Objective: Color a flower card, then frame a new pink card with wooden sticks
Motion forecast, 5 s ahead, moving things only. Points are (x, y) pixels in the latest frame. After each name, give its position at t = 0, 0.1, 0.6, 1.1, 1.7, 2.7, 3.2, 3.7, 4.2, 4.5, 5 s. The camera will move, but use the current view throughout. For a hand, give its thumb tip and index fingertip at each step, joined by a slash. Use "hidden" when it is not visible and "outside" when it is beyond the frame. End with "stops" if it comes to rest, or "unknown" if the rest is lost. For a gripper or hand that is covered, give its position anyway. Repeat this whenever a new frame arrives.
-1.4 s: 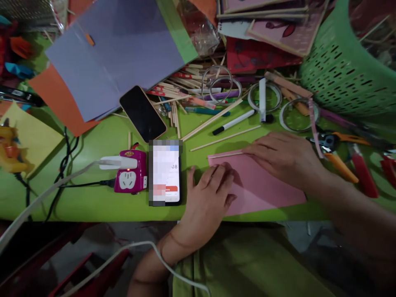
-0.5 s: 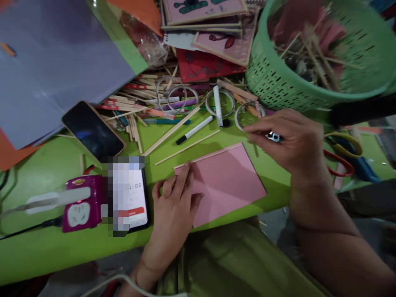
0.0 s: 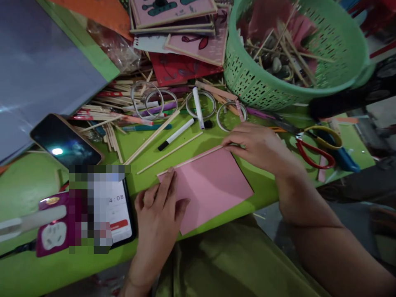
pink paper card: (209, 188) (209, 188) (209, 188) (209, 188) (209, 188) (209, 188) (209, 188) (214, 178) stops
red and yellow handled scissors: (303, 139) (303, 139) (303, 139) (303, 139) (303, 139) (303, 139) (319, 137) (389, 179) (371, 214) (378, 218) (382, 219)
left hand: (179, 196)/(178, 176) (179, 196)/(178, 176) (187, 202)/(181, 177) (187, 202)/(181, 177) (179, 194)/(179, 174) (202, 164)/(197, 157) (201, 164)/(199, 152) (188, 137)/(185, 142) (186, 136)/(182, 141) stops
right hand: (226, 144)/(223, 150) (226, 144)/(222, 150) (225, 150)/(225, 152) (223, 151)/(225, 151) (234, 133)/(231, 137) (313, 147)/(312, 138) (314, 151)/(319, 129) (345, 180)/(317, 153) (355, 215)/(286, 169) (358, 219)/(286, 172) (362, 221)/(284, 175)

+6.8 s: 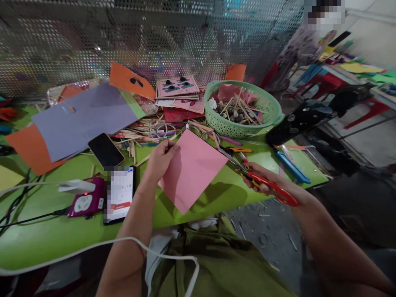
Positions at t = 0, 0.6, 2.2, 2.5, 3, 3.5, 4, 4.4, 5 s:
pink paper card: (191, 170) (191, 169) (192, 169) (192, 169) (192, 168) (195, 172) (195, 173) (195, 173) (199, 178)
red and yellow handled scissors: (254, 176) (254, 176) (251, 175) (250, 175) (250, 174) (246, 174) stops
left hand: (178, 147)/(176, 151) (179, 147)/(176, 150) (178, 148)/(176, 151) (179, 148)/(177, 151) (179, 148)/(176, 151) (182, 151)/(181, 155) (184, 151)/(181, 155) (183, 151)/(181, 155) (192, 153)/(184, 158)
right hand: (259, 186)/(237, 171) (261, 186)/(237, 173) (246, 177)/(236, 172) (248, 180)/(237, 171) (248, 182)/(238, 170) (247, 185)/(233, 172) (243, 185)/(232, 170) stops

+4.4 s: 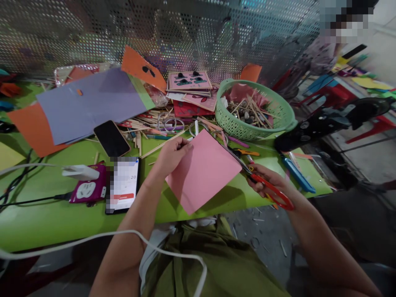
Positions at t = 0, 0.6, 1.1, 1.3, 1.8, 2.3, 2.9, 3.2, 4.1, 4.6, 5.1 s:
pink paper card: (202, 170) (206, 176) (206, 176) (206, 176) (207, 180) (207, 181) (208, 186) (207, 186) (211, 189) stops
left hand: (192, 146)/(189, 150) (201, 149)/(193, 154) (202, 148)/(192, 154) (201, 149)/(193, 155) (199, 152)/(196, 157) (198, 152)/(196, 157) (200, 155)/(197, 160) (201, 154)/(197, 159) (204, 156)/(197, 161) (204, 158)/(198, 163) (204, 158)/(199, 163)
right hand: (249, 185)/(240, 171) (249, 187)/(237, 172) (247, 181)/(238, 168) (246, 178)/(238, 169) (245, 183)/(236, 168) (243, 181)/(237, 169) (241, 181)/(236, 168) (240, 180)/(236, 168) (249, 187)/(236, 168) (244, 181)/(234, 168) (238, 176)/(234, 167)

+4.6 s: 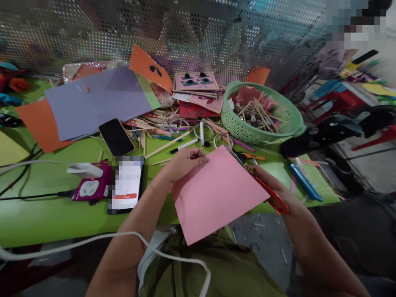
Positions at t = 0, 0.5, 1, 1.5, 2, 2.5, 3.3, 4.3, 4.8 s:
pink paper card: (217, 193) (217, 194) (206, 186) (202, 185) (208, 191) stops
wooden stick: hidden hidden hidden hidden hidden (197, 160) (199, 172) (197, 172) (196, 169)
red and yellow handled scissors: (257, 179) (257, 179) (260, 171) (258, 159) (266, 162) stops
left hand: (210, 160)/(203, 165) (209, 160)/(204, 165) (204, 158)/(199, 162) (203, 160)/(200, 164) (205, 160)/(207, 162) (175, 163)/(178, 166) (184, 188)/(186, 183) (191, 201)/(185, 181) (186, 197)/(185, 176)
right hand: (250, 186)/(239, 171) (244, 180)/(238, 171) (254, 178)/(254, 164) (266, 164)/(260, 151) (224, 170)/(220, 157) (222, 170)/(216, 163) (207, 169)/(204, 171) (205, 170)/(199, 173) (224, 152)/(221, 155)

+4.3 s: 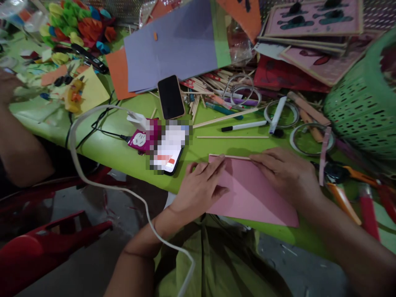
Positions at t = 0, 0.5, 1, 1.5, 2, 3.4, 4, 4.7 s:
pink paper card: (251, 190) (251, 190) (251, 190) (251, 190) (251, 190) (273, 183) (265, 193) (263, 190)
wooden stick: (245, 158) (245, 154) (245, 155) (244, 154) (245, 154) (331, 113) hidden hidden
thin white tape roll: (240, 89) (240, 89) (240, 89) (240, 89) (240, 89) (240, 89) (240, 89) (239, 78)
left hand: (224, 187)/(225, 164) (221, 180)/(227, 158) (220, 180)/(228, 158) (222, 181)/(224, 160) (221, 184)/(224, 165) (269, 138)/(250, 148) (266, 148)/(253, 154) (262, 147)/(253, 156)
right hand: (257, 160)/(246, 160) (308, 147)/(297, 149) (286, 155)/(272, 160) (287, 156)/(273, 161) (283, 157)/(275, 160) (353, 122)/(334, 129) (268, 114)/(271, 117) (247, 93)/(239, 96)

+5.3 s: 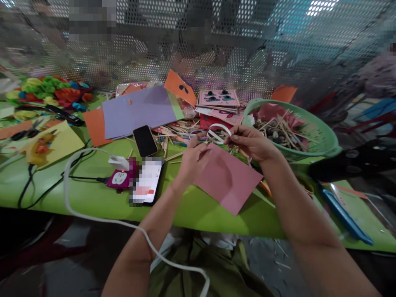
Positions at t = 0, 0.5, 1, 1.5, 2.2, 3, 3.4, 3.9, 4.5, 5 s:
pink paper card: (225, 177) (225, 175) (221, 188) (220, 188) (229, 189) (232, 190) (226, 176) (225, 182) (226, 183) (230, 183)
thin white tape roll: (219, 134) (216, 139) (220, 144) (220, 146) (222, 138) (216, 140) (218, 140) (218, 144) stops
left hand: (210, 150)/(205, 159) (214, 151)/(207, 161) (213, 157)/(210, 163) (214, 158)/(212, 163) (216, 156)/(213, 165) (220, 161)/(217, 166) (209, 152)/(212, 155) (211, 155)/(216, 157) (211, 155)/(214, 160) (212, 153)/(211, 160)
right hand: (229, 137)/(230, 138) (224, 136)/(220, 137) (218, 145)/(218, 144) (217, 146)/(219, 147) (229, 132)/(232, 139) (212, 148)/(214, 149) (219, 144)/(219, 147) (219, 148)/(222, 153) (224, 150)/(221, 153) (220, 148)/(219, 147)

